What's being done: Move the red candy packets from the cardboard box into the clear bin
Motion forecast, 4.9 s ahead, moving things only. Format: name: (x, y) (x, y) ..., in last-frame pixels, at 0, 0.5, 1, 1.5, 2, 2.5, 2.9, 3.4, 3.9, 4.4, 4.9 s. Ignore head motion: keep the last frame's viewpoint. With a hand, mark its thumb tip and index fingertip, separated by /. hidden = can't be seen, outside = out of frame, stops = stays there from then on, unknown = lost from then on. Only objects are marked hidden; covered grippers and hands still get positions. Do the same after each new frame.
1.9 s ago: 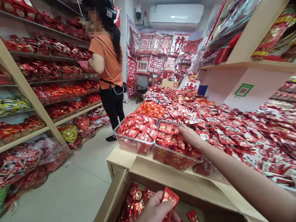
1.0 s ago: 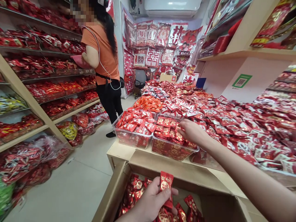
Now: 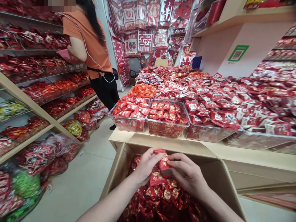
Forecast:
red candy packets with gold print: (162, 160) (164, 156) (162, 160) (164, 163) (163, 154) (165, 154) (158, 149) (178, 97) (172, 105) (174, 107) hidden
red candy packets with gold print: (156, 177) (158, 178) (156, 181) (154, 179) (152, 176) (153, 179) (151, 174) (153, 170) (153, 173) (153, 176) (160, 164)
left hand: (161, 151)/(163, 149) (166, 157)/(167, 151) (167, 162)/(167, 159) (168, 167)/(167, 159) (163, 154)/(166, 157) (164, 152)/(167, 158) (160, 151)/(161, 155) (160, 155)/(161, 161) (164, 159)/(162, 163) (162, 156)/(161, 161) (159, 151)/(160, 153)
right hand: (173, 168)/(167, 163) (172, 158)/(172, 161) (169, 165)/(168, 164) (170, 168)/(168, 161) (167, 160)/(172, 161) (169, 159)/(172, 154) (165, 166)/(159, 160) (177, 100)/(178, 102) (173, 106)/(174, 109) (174, 106)/(174, 108) (160, 168)/(161, 171)

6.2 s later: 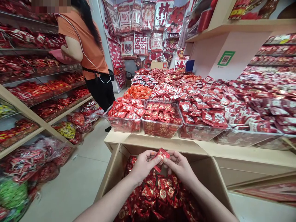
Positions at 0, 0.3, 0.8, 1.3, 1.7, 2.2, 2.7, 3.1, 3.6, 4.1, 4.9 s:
red candy packets with gold print: (162, 157) (161, 160) (161, 157) (153, 159) (172, 117) (172, 110) (171, 109) hidden hidden hidden hidden
left hand: (161, 158)/(161, 156) (160, 156)/(160, 158) (162, 159)/(161, 152) (154, 153)/(155, 156) (145, 147)/(153, 154) (155, 155)/(159, 163) (162, 161)/(162, 167) (160, 189)/(161, 181) (155, 210)/(153, 191) (158, 199)/(156, 193) (150, 171)/(154, 161)
right hand: (164, 158)/(164, 156) (166, 156)/(168, 161) (165, 157)/(165, 158) (159, 171)/(153, 164) (171, 122)/(169, 121) (175, 108)/(174, 110) (172, 109)/(172, 111) (169, 120)/(168, 121) (164, 195)/(158, 185) (170, 212)/(161, 200) (168, 170)/(168, 165)

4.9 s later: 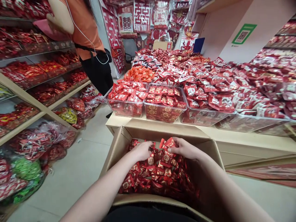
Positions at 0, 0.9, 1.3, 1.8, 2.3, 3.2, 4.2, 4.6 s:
red candy packets with gold print: (169, 147) (177, 134) (171, 142) (164, 141) (165, 141) (165, 94) (177, 100) hidden
red candy packets with gold print: (151, 154) (157, 143) (151, 140) (154, 147) (153, 149) (152, 152) (158, 147) (158, 147)
left hand: (151, 152)/(154, 144) (163, 140)/(160, 137) (155, 132)/(152, 131) (160, 140)/(160, 136) (165, 146)/(164, 149) (154, 143)/(155, 135) (163, 147)/(158, 135) (162, 144)/(158, 135)
right hand: (169, 151)/(168, 147) (180, 134)/(177, 132) (178, 144)/(179, 149) (168, 141)/(170, 144) (166, 143)/(166, 143) (163, 93)/(168, 92) (176, 97)/(176, 99) (174, 101)/(179, 107)

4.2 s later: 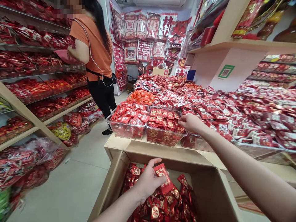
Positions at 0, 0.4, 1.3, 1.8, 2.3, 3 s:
red candy packets with gold print: (163, 178) (163, 177) (164, 176) (160, 164) (164, 163) (165, 167)
left hand: (169, 178)/(161, 162) (168, 175)/(162, 162) (168, 174)/(165, 166) (161, 163)/(158, 158) (159, 160)/(158, 153) (166, 168)/(160, 155)
right hand: (178, 122)/(178, 123) (177, 126)/(181, 132) (177, 123)/(180, 129) (179, 134)/(179, 133) (171, 169)/(167, 167) (172, 168)/(172, 166)

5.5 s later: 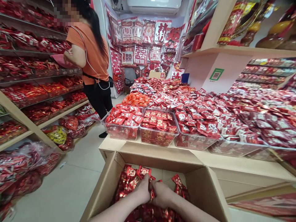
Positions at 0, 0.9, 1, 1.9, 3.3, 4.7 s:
red candy packets with gold print: (151, 188) (157, 173) (156, 171) (160, 168) (162, 164) (161, 165)
left hand: (150, 196)/(152, 182) (165, 180)/(163, 166) (164, 176)/(163, 168) (158, 165)/(159, 167) (157, 161)/(162, 166) (157, 164)/(161, 173)

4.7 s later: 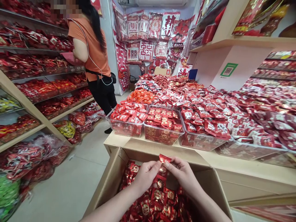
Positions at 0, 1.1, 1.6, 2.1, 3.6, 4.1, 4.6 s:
red candy packets with gold print: (164, 163) (175, 116) hidden hidden hidden hidden hidden
red candy packets with gold print: hidden (153, 179) (159, 167) (161, 166) (156, 167) (161, 167) (165, 167)
left hand: (160, 161)/(163, 171) (154, 161)/(160, 165) (159, 161)/(156, 158) (159, 162)/(159, 156) (163, 169)/(162, 165) (161, 164)/(160, 161) (163, 168)/(159, 161)
right hand: (166, 164)/(165, 163) (174, 117)/(174, 117) (160, 174)/(163, 174) (166, 174)/(162, 172) (164, 173)/(163, 175) (169, 166)/(167, 166) (169, 166)/(170, 167)

